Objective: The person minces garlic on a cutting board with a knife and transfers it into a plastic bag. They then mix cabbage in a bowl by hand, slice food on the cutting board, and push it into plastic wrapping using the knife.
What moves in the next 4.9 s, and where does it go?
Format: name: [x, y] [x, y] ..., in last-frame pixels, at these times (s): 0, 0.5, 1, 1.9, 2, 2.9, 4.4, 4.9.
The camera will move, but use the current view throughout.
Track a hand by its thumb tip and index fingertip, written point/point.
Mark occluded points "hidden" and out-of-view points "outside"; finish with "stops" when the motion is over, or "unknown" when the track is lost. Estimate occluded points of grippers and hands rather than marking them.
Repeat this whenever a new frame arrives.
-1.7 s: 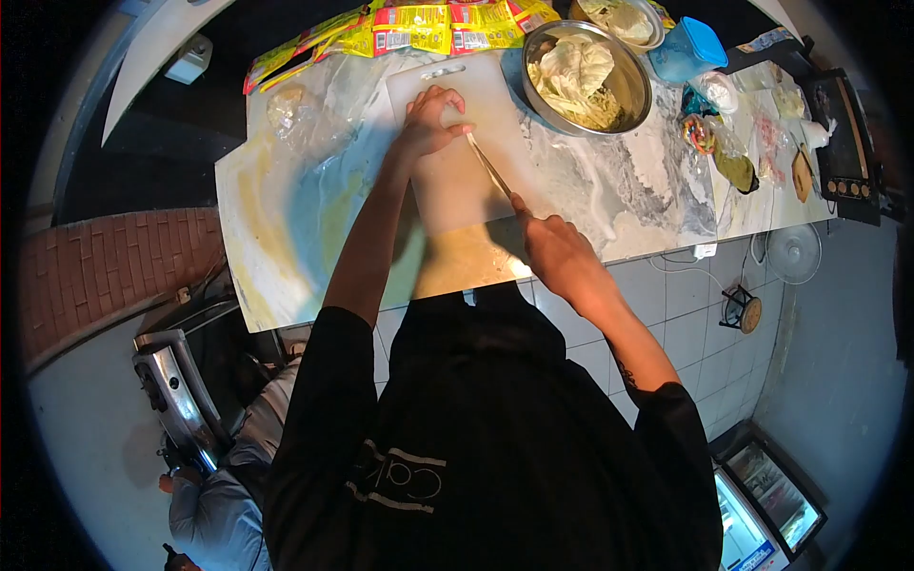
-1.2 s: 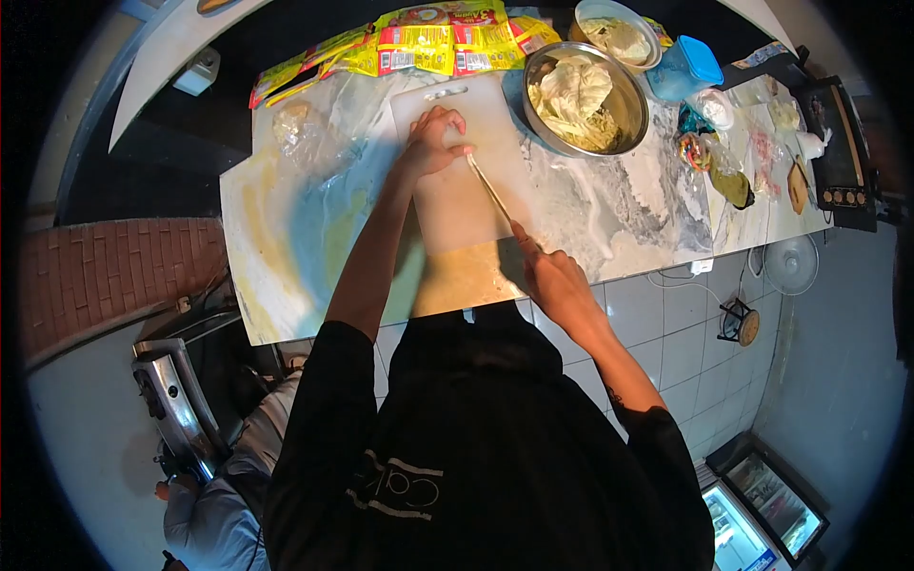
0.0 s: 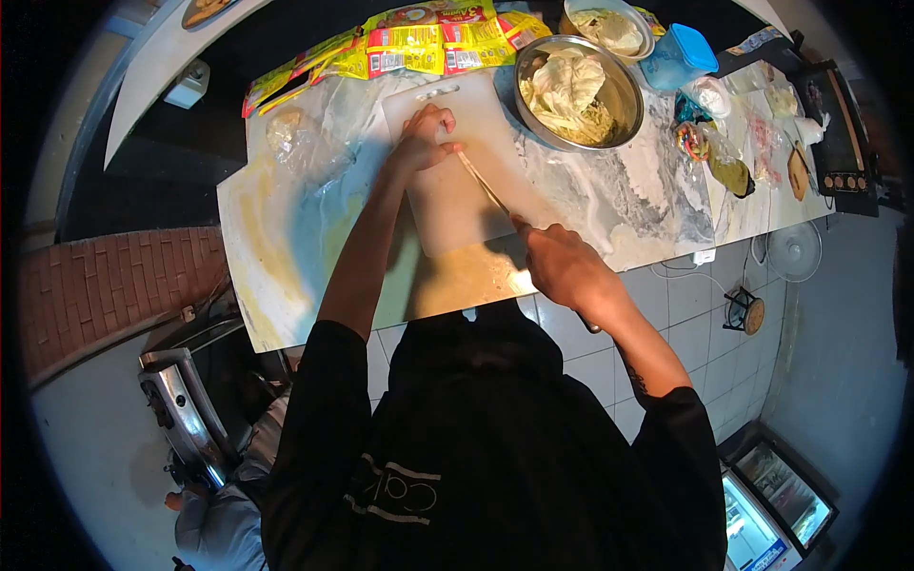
kitchen knife with black handle: [506, 210] [509, 212] [515, 217] [522, 223] [523, 223] [522, 224] [548, 245] [541, 240]
left hand: [460, 147]/[446, 130] [461, 151]/[447, 133] [461, 150]/[446, 133] [460, 149]/[447, 132] [460, 150]/[446, 132] [482, 159]/[464, 131] [475, 157]/[463, 133] [464, 157]/[458, 148]
right hand: [541, 255]/[523, 219] [547, 253]/[525, 214] [555, 261]/[533, 221] [571, 275]/[542, 228] [572, 275]/[543, 229] [565, 274]/[543, 230] [574, 272]/[557, 233] [566, 281]/[554, 239]

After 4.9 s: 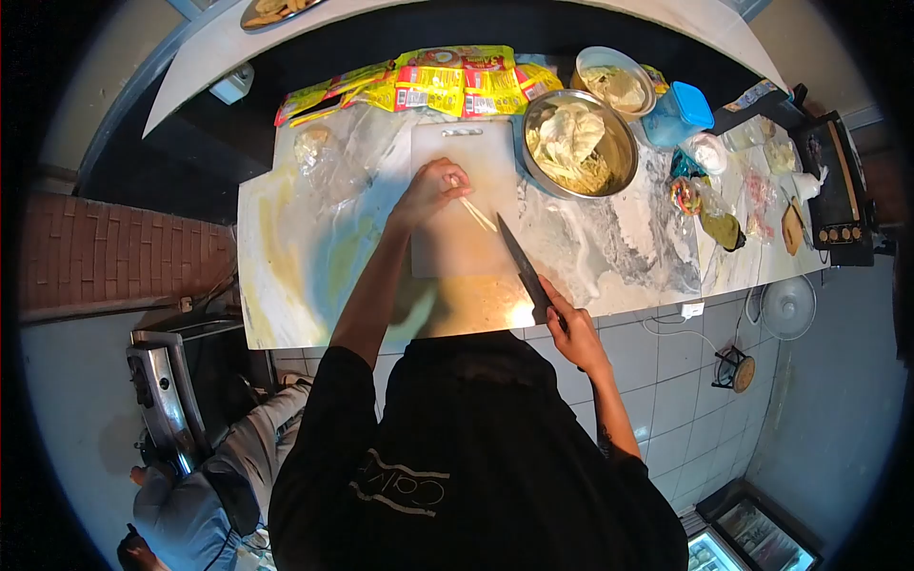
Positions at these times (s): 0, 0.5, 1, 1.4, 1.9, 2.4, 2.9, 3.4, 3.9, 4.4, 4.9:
kitchen knife with black handle: [530, 277] [507, 252] [496, 240] [500, 218] [485, 223] [463, 235] [487, 231] [475, 224] [472, 215] [473, 201] [480, 206]
thin pale vegetable strips: [476, 213] [470, 209] [465, 203] [446, 173] [423, 188] [436, 201] [443, 197] [445, 196] [437, 195] [447, 190] [455, 187]
left hand: [470, 195]/[465, 186] [461, 210]/[463, 200] [459, 207]/[461, 203] [439, 180]/[438, 181] [417, 182]/[421, 185] [443, 207]/[434, 199] [442, 207]/[438, 200] [444, 209]/[443, 195] [442, 202]/[443, 183] [444, 196]/[448, 187] [443, 193]/[455, 185]
right hand: [550, 317]/[542, 276] [513, 299]/[521, 257] [500, 286]/[510, 244] [504, 271]/[514, 225] [487, 270]/[499, 228] [466, 281]/[474, 235] [485, 273]/[498, 233] [478, 265]/[487, 224] [481, 268]/[483, 222] [482, 257]/[485, 210] [486, 265]/[491, 216]

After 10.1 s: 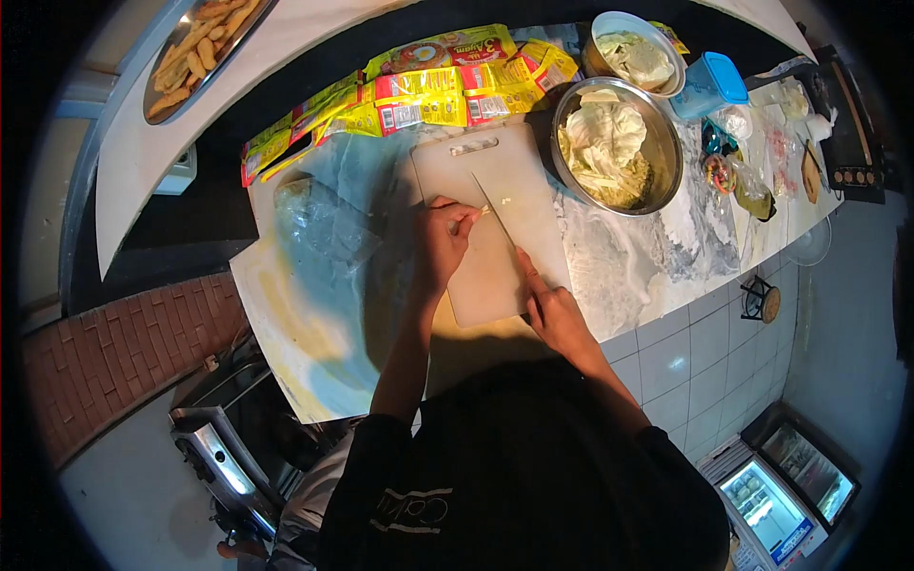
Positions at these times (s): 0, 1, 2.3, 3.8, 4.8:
kitchen knife with black handle: [510, 237] [499, 242] [504, 244] [500, 251] [512, 261]
right hand: [529, 303]/[525, 248] [524, 307]/[519, 257] [527, 306]/[520, 255] [525, 312]/[515, 261] [535, 322]/[527, 271]

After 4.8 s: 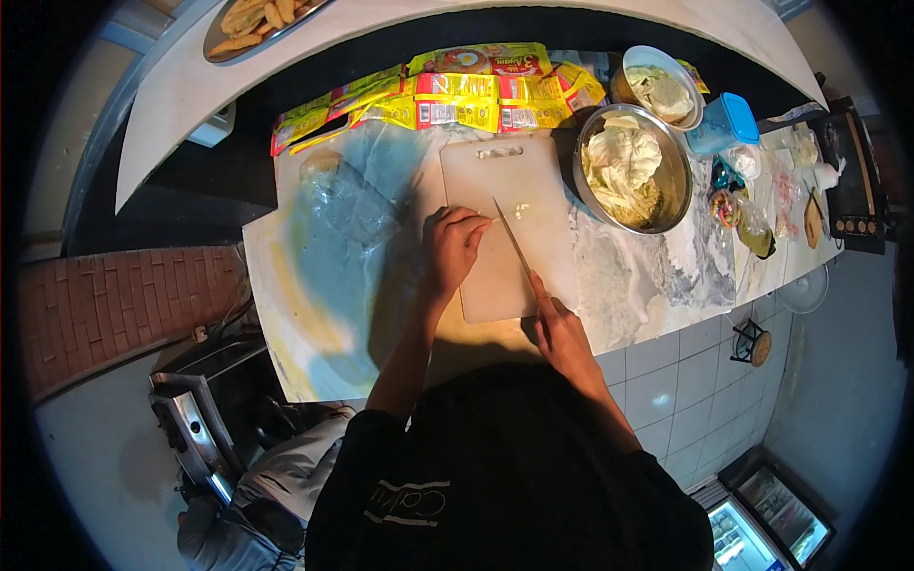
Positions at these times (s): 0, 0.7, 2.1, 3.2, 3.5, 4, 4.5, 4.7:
kitchen knife with black handle: [524, 263] [510, 255] [510, 248] [522, 259] [519, 248] [510, 251] [510, 244] [507, 253]
right hand: [538, 324]/[538, 273] [526, 316]/[524, 266] [531, 315]/[527, 261] [531, 323]/[535, 271] [537, 315]/[534, 260] [530, 314]/[526, 262] stops

